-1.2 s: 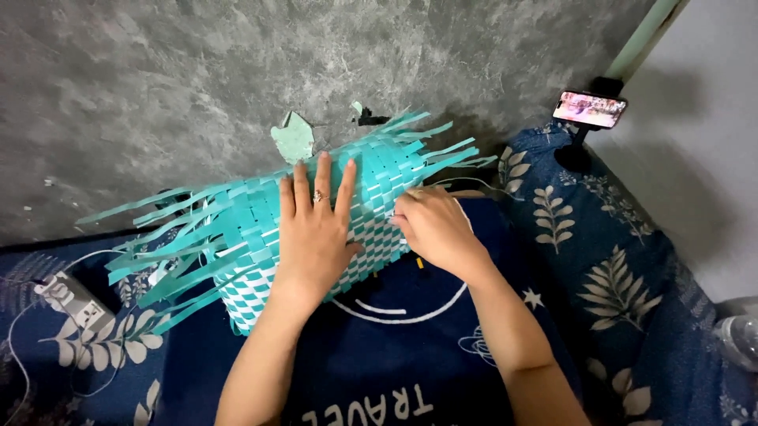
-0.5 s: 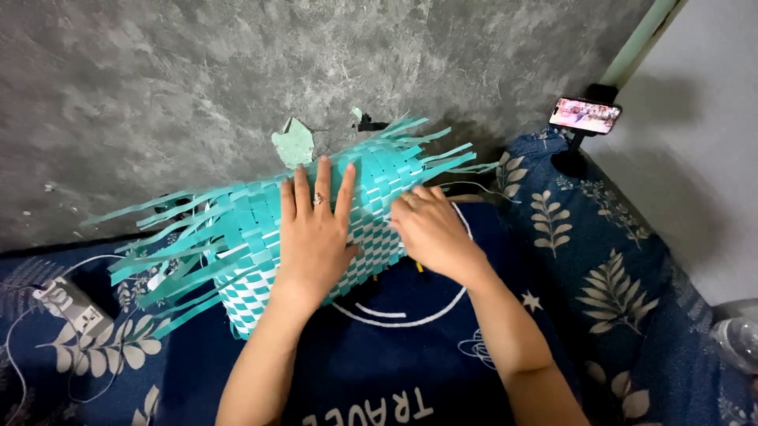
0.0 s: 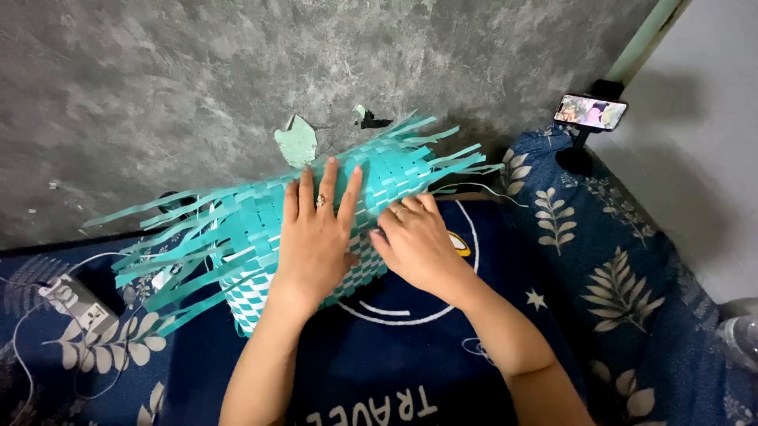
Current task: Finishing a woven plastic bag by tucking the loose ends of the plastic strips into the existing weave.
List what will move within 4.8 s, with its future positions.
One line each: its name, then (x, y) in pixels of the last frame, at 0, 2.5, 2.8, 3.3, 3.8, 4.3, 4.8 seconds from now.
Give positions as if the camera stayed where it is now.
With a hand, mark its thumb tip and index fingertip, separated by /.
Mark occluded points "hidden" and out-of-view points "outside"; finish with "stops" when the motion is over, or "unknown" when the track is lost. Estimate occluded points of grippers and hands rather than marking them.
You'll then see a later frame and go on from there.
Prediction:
right hand: (368, 231)/(390, 237) (351, 203)/(363, 162) (352, 204)/(365, 162) (355, 199)/(362, 160) (356, 200)/(362, 163) stops

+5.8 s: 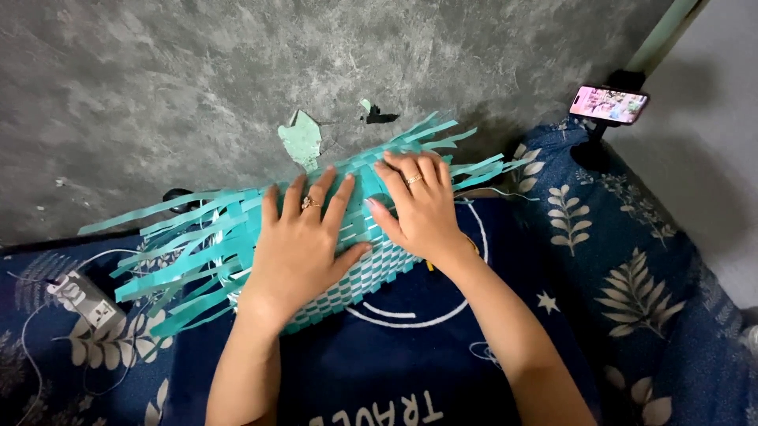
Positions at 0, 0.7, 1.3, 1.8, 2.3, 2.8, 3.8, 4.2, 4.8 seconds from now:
teal and white woven plastic bag: (335, 239) (335, 236) (332, 239) (332, 238) (333, 236) (334, 236) (325, 230) stops
left hand: (371, 245)/(349, 179) (367, 244)/(348, 176) (361, 254)/(344, 175) (362, 253)/(343, 174) (368, 256)/(343, 175) (367, 255)/(343, 175) (343, 237)/(366, 170) (339, 242)/(354, 169) (348, 265)/(354, 164)
right hand: (369, 198)/(376, 166) (363, 246)/(369, 234) (367, 262)/(373, 257) (372, 286)/(362, 279) (405, 250)/(424, 267) (404, 242)/(430, 260) (385, 222)/(403, 243) (377, 213)/(389, 233) (375, 223)/(381, 229)

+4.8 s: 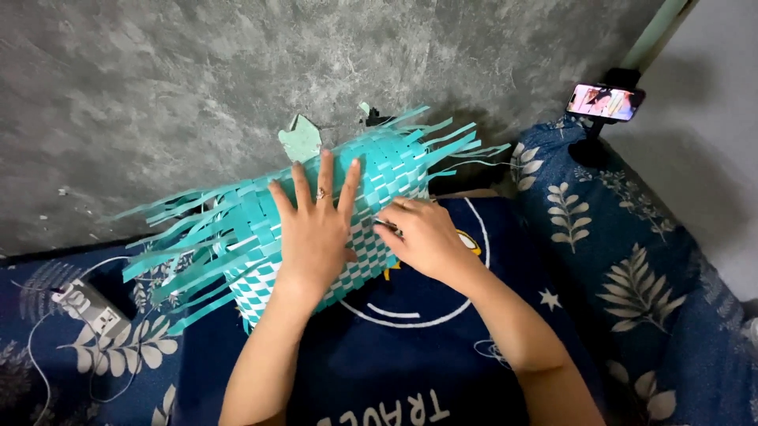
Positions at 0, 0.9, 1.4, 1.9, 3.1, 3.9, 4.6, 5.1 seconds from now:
teal and white woven plastic bag: (324, 227) (326, 229) (326, 226) (328, 227) (336, 230) (332, 233) (336, 232) (341, 232)
left hand: (351, 264)/(356, 164) (356, 264)/(365, 169) (360, 265)/(368, 170) (358, 262)/(372, 177) (342, 219)/(359, 170) (333, 277)/(312, 182) (359, 263)/(330, 177) (356, 263)/(339, 172)
right hand: (378, 221)/(384, 228) (384, 219)/(397, 226) (392, 227)/(406, 233) (369, 248)/(385, 231) (341, 298)/(340, 295) (379, 269)/(371, 271) (384, 258)/(387, 263) (324, 353)/(343, 348)

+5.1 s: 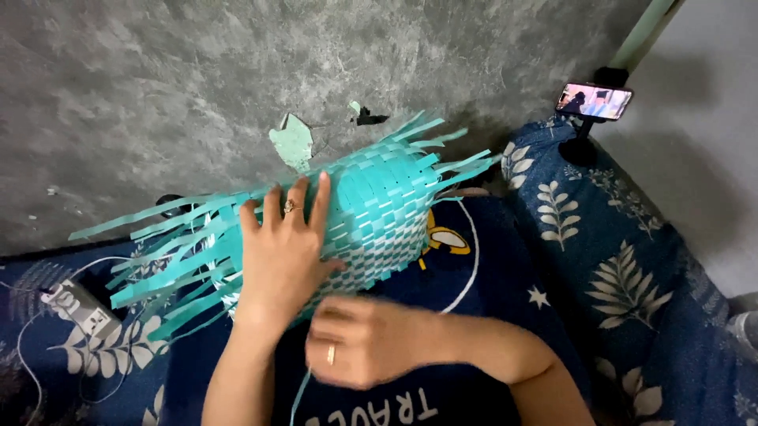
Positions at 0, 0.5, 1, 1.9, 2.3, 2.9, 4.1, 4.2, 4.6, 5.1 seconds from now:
teal and white woven plastic bag: (326, 233) (334, 230) (359, 213) (350, 209) (352, 207) (352, 207) (351, 208) (351, 208) (351, 209) (362, 209)
left hand: (342, 264)/(323, 173) (350, 259)/(335, 173) (382, 239)/(365, 162) (353, 245)/(360, 164) (347, 248)/(364, 164) (348, 249)/(363, 166) (347, 249)/(361, 167) (344, 252)/(362, 168) (342, 252)/(363, 169) (340, 225)/(366, 178)
right hand: (307, 355)/(326, 349) (308, 396)/(310, 384) (348, 326)/(355, 327) (410, 232)/(399, 228) (413, 233)/(412, 239) (418, 235)/(426, 248) (422, 238)/(427, 246) (421, 236)/(430, 247) (422, 225)/(430, 238) (421, 228)/(418, 234)

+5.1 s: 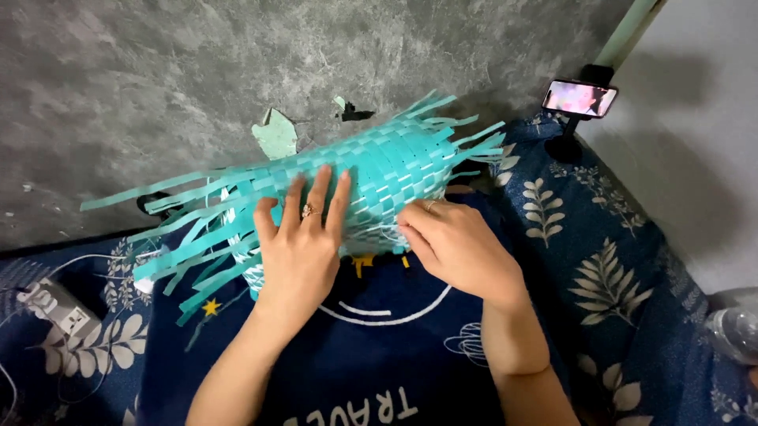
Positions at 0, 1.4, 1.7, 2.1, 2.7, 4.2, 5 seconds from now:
teal and white woven plastic bag: (343, 207) (331, 202) (330, 202) (331, 201) stops
left hand: (322, 224)/(347, 175) (338, 248)/(337, 162) (338, 247)/(335, 161) (338, 247)/(336, 160) (342, 244)/(345, 159) (322, 190)/(340, 161) (321, 191)/(338, 155)
right hand: (405, 226)/(402, 233) (385, 224)/(391, 235) (394, 215)/(400, 231) (385, 216)/(394, 233) (376, 216)/(388, 235) (380, 210)/(387, 222) (368, 205)/(372, 217)

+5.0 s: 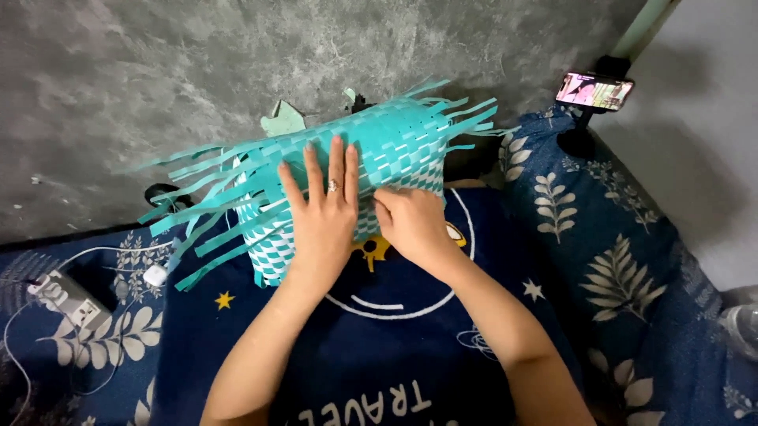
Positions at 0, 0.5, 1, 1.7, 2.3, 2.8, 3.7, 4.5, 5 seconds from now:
teal and white woven plastic bag: (341, 189) (344, 191) (343, 191) (342, 194) (345, 198) (347, 198) (347, 187) (354, 175) (351, 177)
left hand: (334, 185)/(352, 148) (356, 207)/(360, 152) (357, 223)/(361, 156) (360, 216)/(346, 215) (354, 287)/(319, 305) (327, 244)/(335, 224) (338, 237)/(336, 162) (338, 177)/(347, 167) (333, 179)/(344, 171)
right hand: (381, 199)/(384, 211) (385, 202)/(389, 215) (389, 209)/(393, 219) (375, 218)/(373, 211) (352, 250)/(346, 245) (354, 248)/(349, 249) (341, 279)/(338, 280) (407, 202)/(405, 212) (390, 208)/(402, 222)

